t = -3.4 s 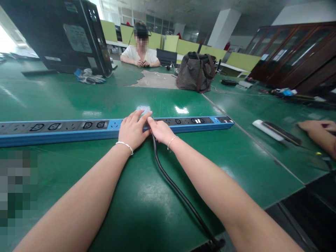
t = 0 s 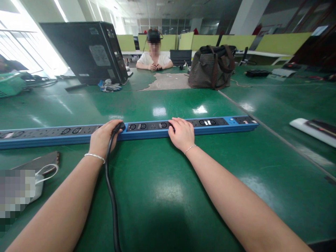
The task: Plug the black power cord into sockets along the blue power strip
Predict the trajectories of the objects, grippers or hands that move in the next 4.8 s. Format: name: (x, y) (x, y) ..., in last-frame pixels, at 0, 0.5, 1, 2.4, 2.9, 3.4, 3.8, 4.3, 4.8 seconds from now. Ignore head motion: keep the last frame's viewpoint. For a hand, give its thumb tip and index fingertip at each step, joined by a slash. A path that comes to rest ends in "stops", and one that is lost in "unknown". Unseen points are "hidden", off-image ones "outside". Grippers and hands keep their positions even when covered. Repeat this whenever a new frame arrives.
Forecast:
black power cord: (109, 181) (110, 181) (111, 181) hidden (71, 184) (72, 187) (73, 191) (70, 186) (104, 185)

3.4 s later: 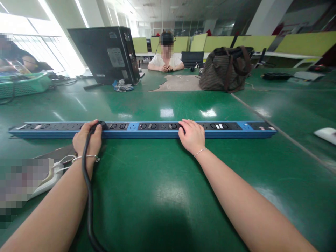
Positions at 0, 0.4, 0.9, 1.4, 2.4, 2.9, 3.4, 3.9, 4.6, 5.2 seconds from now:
black power cord: (87, 178) (87, 182) (85, 177) (115, 179) (119, 179) (123, 182) (116, 174) (146, 173) (151, 175) (155, 176)
left hand: (101, 126)/(95, 121) (101, 127)/(96, 122) (93, 124)/(87, 118) (129, 124)/(127, 116) (133, 128)/(130, 120) (133, 129)/(130, 121) (130, 124)/(125, 116) (161, 123)/(157, 117) (164, 125)/(160, 118) (166, 127)/(164, 119)

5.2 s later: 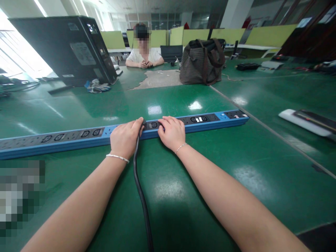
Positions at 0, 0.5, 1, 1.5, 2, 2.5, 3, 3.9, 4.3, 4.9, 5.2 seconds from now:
black power cord: (137, 181) (139, 182) (138, 179) (139, 182) (141, 181) (141, 181) (143, 181) (209, 179) (207, 181) (200, 182) (201, 181)
left hand: (144, 128)/(142, 119) (142, 132)/(142, 122) (141, 134)/(139, 122) (139, 133)/(141, 123) (138, 134)/(140, 124) (140, 134)/(139, 123) (141, 134)/(140, 122) (146, 135)/(140, 122) stops
right hand: (161, 126)/(158, 122) (161, 126)/(158, 121) (147, 135)/(141, 122) (140, 133)/(135, 128) (143, 134)/(136, 127) (143, 132)/(136, 123) (141, 129)/(135, 123) (188, 118)/(187, 111) (187, 120)/(185, 113) (185, 124)/(182, 115) (185, 123)/(183, 115)

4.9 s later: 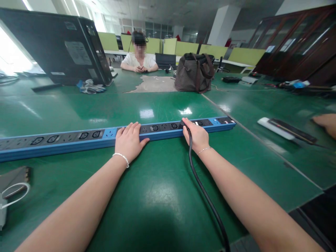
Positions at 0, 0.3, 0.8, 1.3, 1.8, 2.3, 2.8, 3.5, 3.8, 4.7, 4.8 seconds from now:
black power cord: (198, 181) (199, 180) (203, 177) (232, 176) (231, 175) (228, 175) (224, 166) (221, 159) (234, 160) (231, 161) (231, 162)
right hand: (184, 128)/(181, 119) (184, 126)/(182, 119) (188, 121)/(187, 116) (215, 118)/(212, 116) (212, 119)/(209, 116) (209, 122)/(209, 118) (208, 121)/(208, 118) (210, 119)/(209, 117) (228, 115)/(221, 117) (217, 118)/(214, 117) (216, 119)/(213, 118)

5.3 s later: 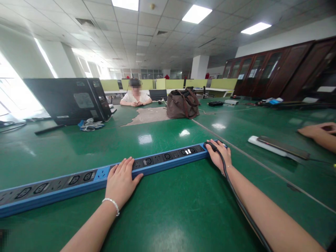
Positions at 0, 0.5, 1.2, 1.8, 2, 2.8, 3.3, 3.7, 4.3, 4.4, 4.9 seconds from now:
black power cord: (234, 191) (234, 193) (242, 194) (227, 195) (226, 195) (230, 193) (207, 198) (204, 199) (199, 201) stops
right hand: (207, 145)/(206, 141) (207, 146)/(207, 142) (215, 139)/(211, 142) (200, 146)/(198, 143) (199, 147)/(199, 143) (206, 142)/(202, 142) (179, 149)/(177, 147) (177, 150)/(176, 147) (175, 154)/(176, 148) (175, 154)/(176, 148) (176, 151)/(175, 148)

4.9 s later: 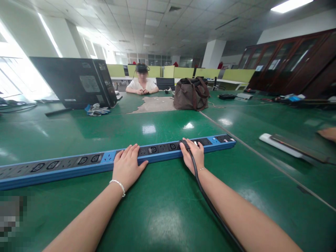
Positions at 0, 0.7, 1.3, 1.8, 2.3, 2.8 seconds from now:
black power cord: (203, 191) (178, 195) (151, 200) (158, 199) (152, 200) (151, 203)
left hand: (145, 160)/(140, 147) (144, 159)/(135, 142) (140, 155)/(138, 143) (143, 157)/(137, 143) (141, 155)/(143, 143) (140, 157)/(141, 143)
right hand: (183, 142)/(182, 140) (153, 145)/(151, 141) (138, 149)/(143, 144) (143, 148)/(146, 143) (141, 149)/(145, 145) (142, 151)/(142, 146)

